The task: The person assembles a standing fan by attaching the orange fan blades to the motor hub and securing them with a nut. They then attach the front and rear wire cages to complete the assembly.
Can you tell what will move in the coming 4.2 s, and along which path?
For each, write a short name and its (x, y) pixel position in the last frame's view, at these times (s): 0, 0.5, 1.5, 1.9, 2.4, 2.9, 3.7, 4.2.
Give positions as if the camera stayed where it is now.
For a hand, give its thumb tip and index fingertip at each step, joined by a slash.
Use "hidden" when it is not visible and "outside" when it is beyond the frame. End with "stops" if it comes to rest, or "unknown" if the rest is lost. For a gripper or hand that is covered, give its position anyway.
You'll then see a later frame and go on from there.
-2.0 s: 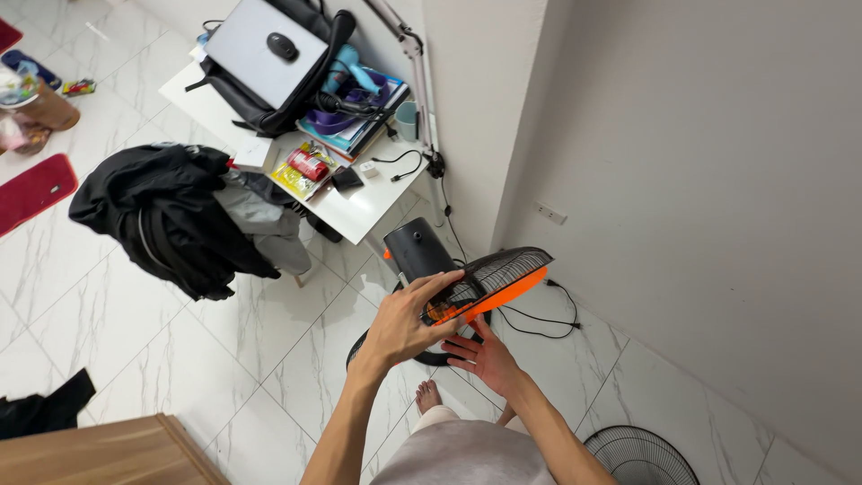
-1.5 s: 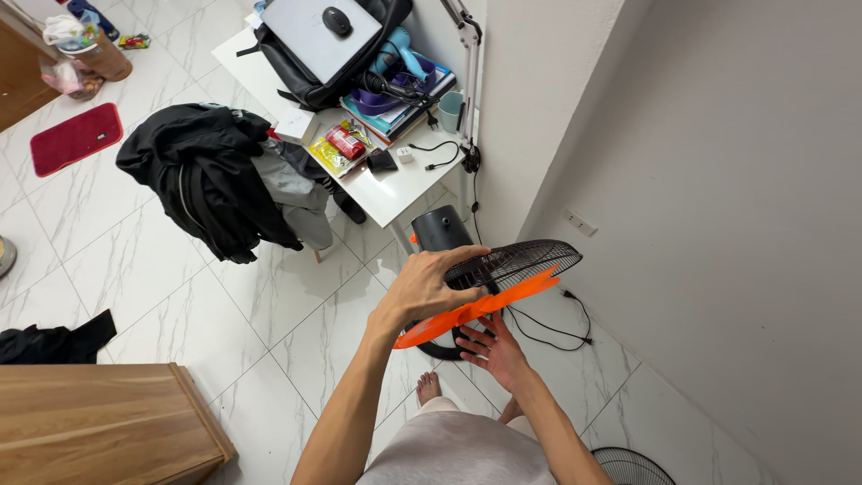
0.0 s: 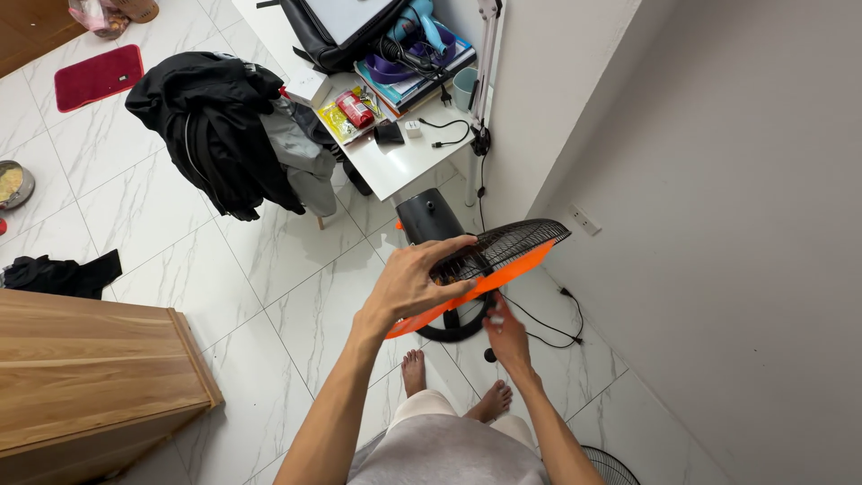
orange fan blade: (471, 290) (471, 290) (476, 272) (476, 275) (473, 276) (475, 281) (471, 295) (475, 296)
black standing fan with rear cage: (448, 249) (454, 242) (457, 230) (457, 233) (454, 237) (460, 243) (456, 258) (459, 266)
left hand: (469, 287)/(471, 239) (465, 285)/(463, 233) (468, 287)/(472, 235) (461, 298)/(474, 244) (452, 301)/(467, 249) (455, 292)/(462, 245) (445, 293)/(434, 252) (457, 302)/(445, 258)
right hand: (484, 322)/(498, 291) (501, 296)/(518, 266) (466, 298)/(474, 283) (456, 304)/(487, 276) (460, 300)/(469, 282) (477, 289)/(454, 294) (478, 338)/(486, 313) (445, 299)/(476, 286)

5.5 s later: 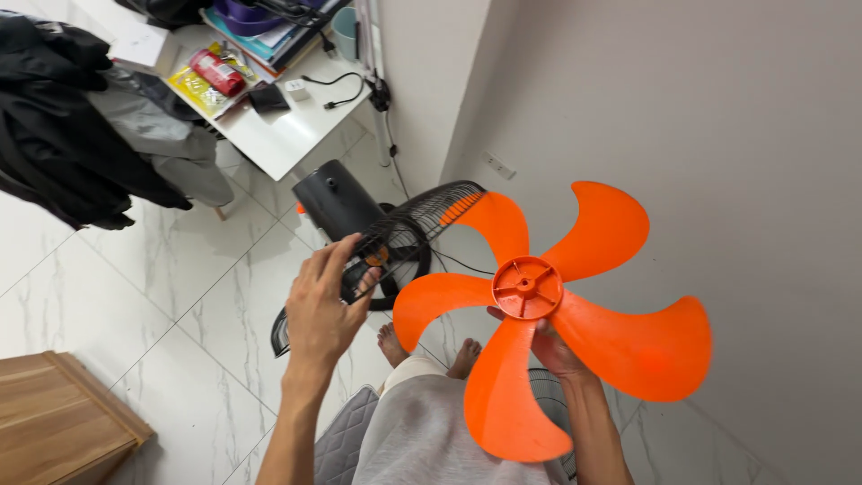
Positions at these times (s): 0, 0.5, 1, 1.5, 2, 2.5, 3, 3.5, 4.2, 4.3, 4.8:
orange fan blade: (527, 287) (515, 286) (433, 283) (417, 282) (411, 277) (401, 280) (404, 276) stops
black standing fan with rear cage: (366, 236) (370, 229) (372, 229) (387, 241) (389, 240) (381, 243) (387, 241) (380, 238) stops
left hand: (379, 271)/(356, 235) (381, 268)/(357, 232) (371, 317)/(360, 309) (387, 275)/(392, 273) (396, 294)/(388, 279) (394, 300)/(392, 287) (396, 267)/(399, 264) (399, 261)/(394, 271) (399, 258)/(392, 269) (401, 259)/(393, 268) (393, 259)/(401, 265)
right hand: (541, 323)/(522, 273) (511, 315)/(515, 274) (425, 313)/(453, 273) (414, 313)/(446, 270) (415, 305)/(449, 267) (405, 304)/(438, 272) stops

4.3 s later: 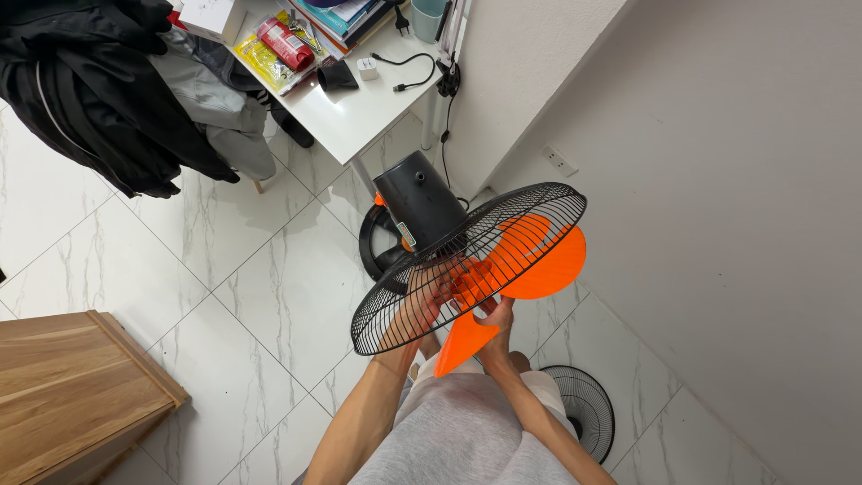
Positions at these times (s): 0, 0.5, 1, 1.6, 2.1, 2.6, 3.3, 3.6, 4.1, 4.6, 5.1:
left hand: (453, 259)/(445, 269) (446, 259)/(454, 266) (452, 258)/(443, 273) (451, 260)/(446, 268) (448, 257)/(453, 261) (409, 321)/(412, 317) (459, 338)/(465, 296) (459, 346)/(467, 308) (462, 346)/(469, 309) (466, 346)/(472, 307) (466, 342)/(468, 301)
right hand: (452, 306)/(491, 277) (452, 305)/(491, 276) (456, 306)/(486, 280) (453, 304)/(491, 276) (452, 301)/(488, 269) (445, 299)/(485, 270) (465, 294)/(490, 271) (465, 289)/(479, 271) (459, 289)/(468, 281) (464, 290)/(483, 268) (459, 288)/(466, 280)

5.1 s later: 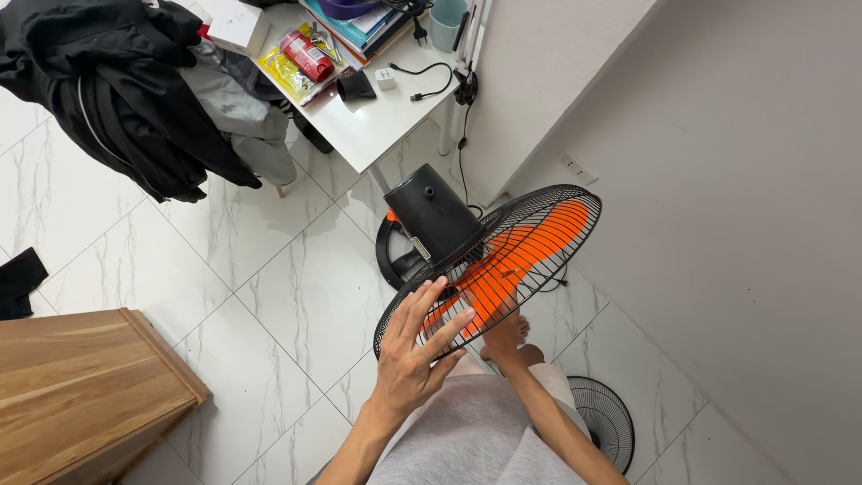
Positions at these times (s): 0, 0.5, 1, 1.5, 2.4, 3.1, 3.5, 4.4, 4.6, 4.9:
orange fan blade: (488, 283) (484, 280) (467, 285) (509, 356) stops
black blade nut: hidden hidden (478, 313) (478, 313) (478, 313) (478, 313) (493, 297) (555, 234) (545, 244) (510, 247)
black standing fan with rear cage: (455, 248) (447, 244) (468, 292) stops
left hand: (469, 352)/(471, 311) (468, 352)/(470, 312) (446, 341)/(432, 293) (505, 402)/(505, 389) (572, 427)/(576, 415) (544, 368)/(539, 364) (544, 340)/(542, 332) (549, 319)/(547, 315) (554, 326)/(553, 320) (530, 339)/(532, 333)
right hand: (466, 296)/(473, 288) (461, 306)/(478, 279) (476, 322)/(496, 283) (551, 354)/(547, 337) (542, 385)/(545, 373) (512, 344)/(514, 336) (499, 338)/(499, 329) (564, 297)/(572, 289) (560, 318)/(570, 309) (532, 340)/(546, 331)

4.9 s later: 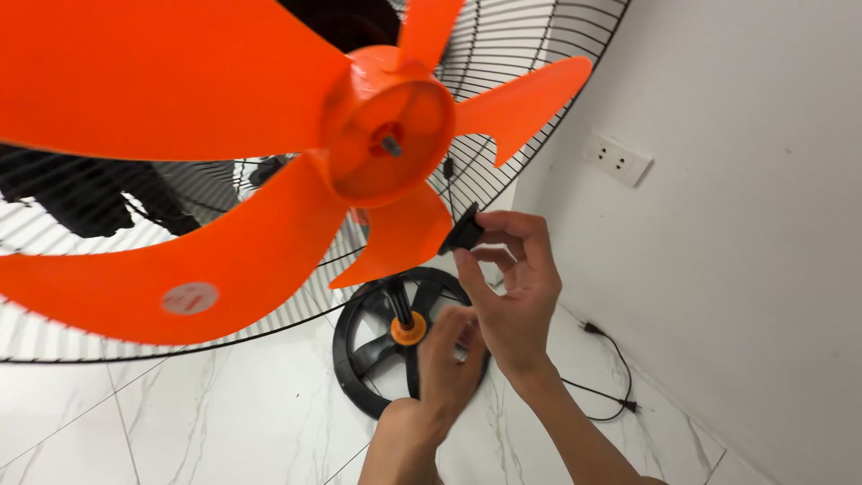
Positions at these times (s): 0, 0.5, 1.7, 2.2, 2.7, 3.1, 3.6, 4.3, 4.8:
black blade nut: (463, 230) (450, 183) (422, 135) (398, 204) (385, 279) (377, 321) (397, 334) stops
black standing fan with rear cage: (384, 256) (384, 256) hidden (333, 99) (279, 109) (251, 131) (284, 183) (284, 203) (300, 211)
left hand: (482, 331)/(483, 317) (336, 345)/(331, 311) unknown
right hand: (459, 256)/(484, 223) (383, 214)/(420, 174) (375, 126)/(388, 169) (383, 159)/(353, 269) (253, 155)/(335, 188) (304, 293)/(317, 294) (369, 323)/(344, 329) (345, 347)/(368, 323) (392, 332)/(344, 347)

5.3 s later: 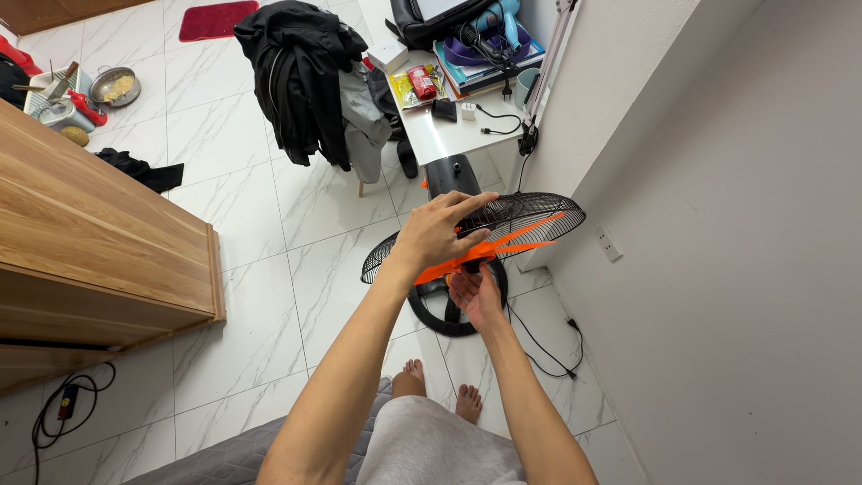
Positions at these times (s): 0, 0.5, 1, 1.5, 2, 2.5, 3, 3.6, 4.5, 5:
right hand: (484, 264)/(463, 271) (482, 269)/(472, 269) (485, 266)/(473, 267) (478, 263)/(475, 264) (469, 266)/(481, 262) (480, 265)/(470, 264) (479, 262)/(464, 263) (478, 264)/(460, 270) (483, 262)/(465, 266) (470, 266)/(483, 261)

